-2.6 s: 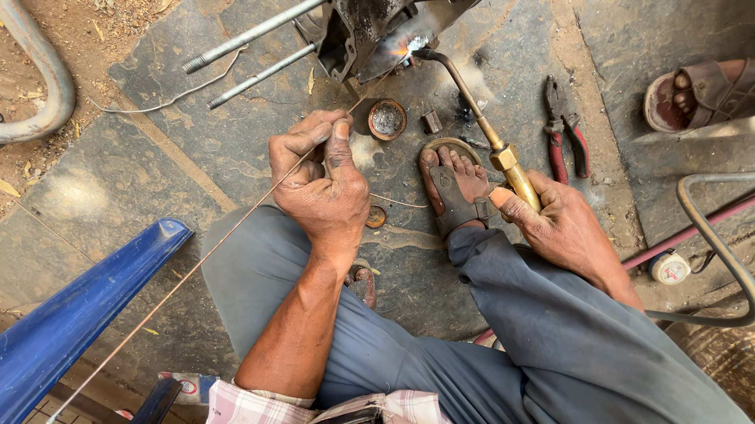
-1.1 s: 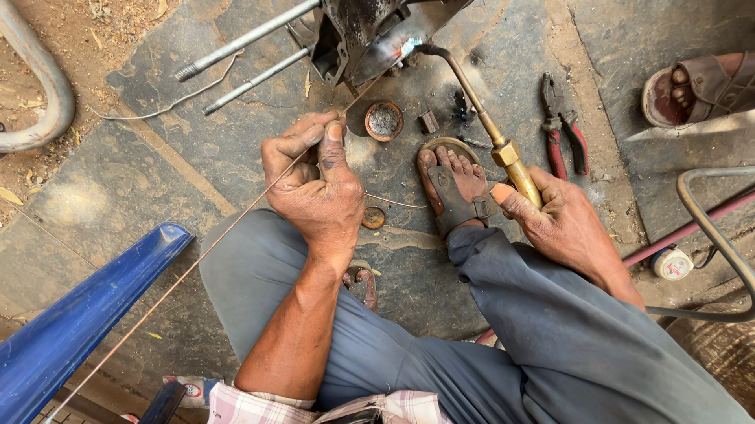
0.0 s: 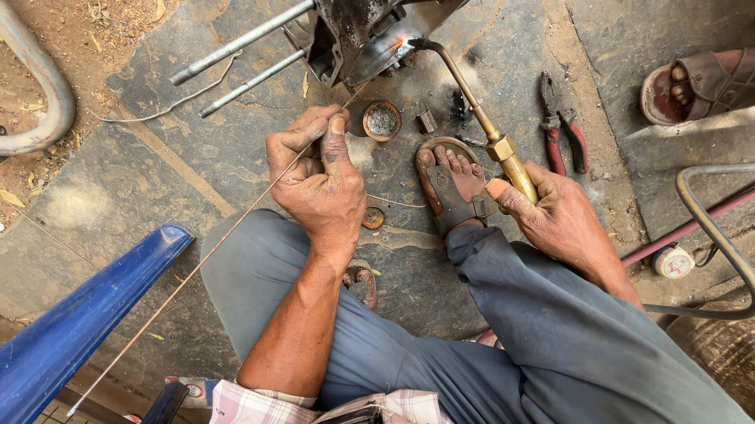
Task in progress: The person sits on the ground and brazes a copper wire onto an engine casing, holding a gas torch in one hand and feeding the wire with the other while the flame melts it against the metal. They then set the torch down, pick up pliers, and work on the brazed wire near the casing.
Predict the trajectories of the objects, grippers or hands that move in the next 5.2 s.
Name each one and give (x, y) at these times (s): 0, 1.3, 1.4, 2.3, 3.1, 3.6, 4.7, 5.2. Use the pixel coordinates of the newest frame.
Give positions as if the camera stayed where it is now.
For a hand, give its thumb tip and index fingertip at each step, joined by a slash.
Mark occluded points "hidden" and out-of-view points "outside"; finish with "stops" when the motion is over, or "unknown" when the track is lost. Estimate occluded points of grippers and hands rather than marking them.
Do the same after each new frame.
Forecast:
right hand: (492, 190)/(519, 204) (491, 189)/(515, 199) (491, 192)/(517, 202) (491, 191)/(517, 203) (490, 189)/(508, 199) stops

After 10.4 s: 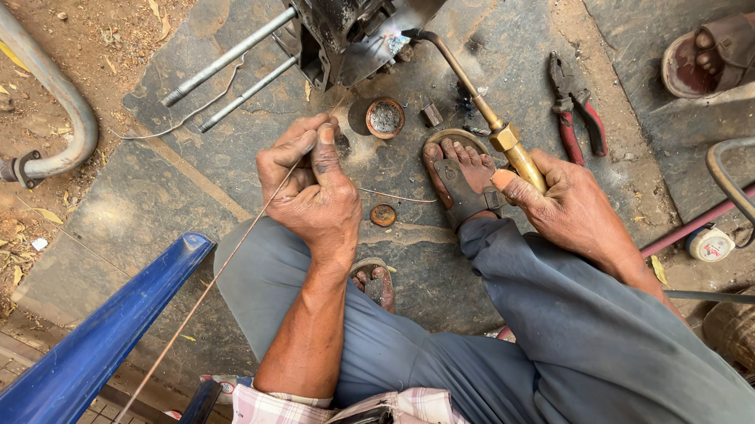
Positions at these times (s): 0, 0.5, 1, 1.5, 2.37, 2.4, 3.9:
brass gas torch: (492, 119) (489, 124) (487, 125) (487, 125) (492, 120) (492, 120) (591, 160)
long copper brazing wire: (237, 246) (236, 247) (235, 246) (233, 245) (237, 252) (240, 254) (353, 143)
left hand: (329, 133)/(313, 139) (328, 134)/(310, 140) (328, 134)/(310, 143) (326, 136)/(311, 143) (325, 136)/(309, 144) (325, 138)/(309, 145) (340, 145)/(333, 136)
right hand: (497, 180)/(518, 188) (498, 184)/(509, 179) (496, 186)/(507, 180) (495, 185)/(508, 183) (497, 182)/(508, 178) (498, 182)/(509, 179) (553, 220)/(567, 192)

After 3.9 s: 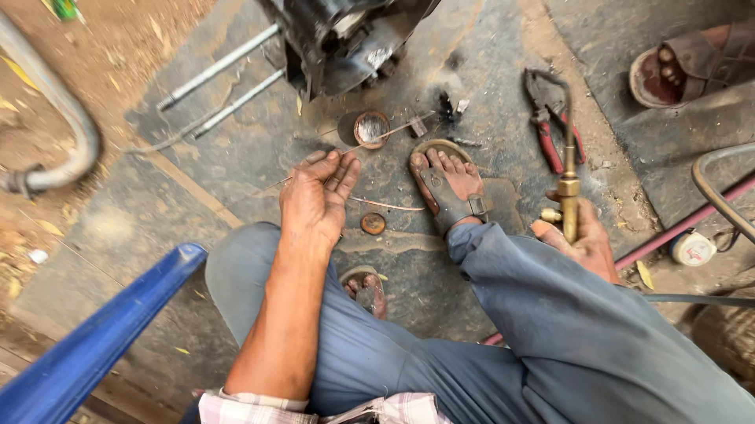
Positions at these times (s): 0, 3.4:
brass gas torch: (569, 167) (552, 149)
long copper brazing wire: (342, 154) (264, 181)
right hand: (538, 227)/(551, 200) (577, 73)/(598, 76)

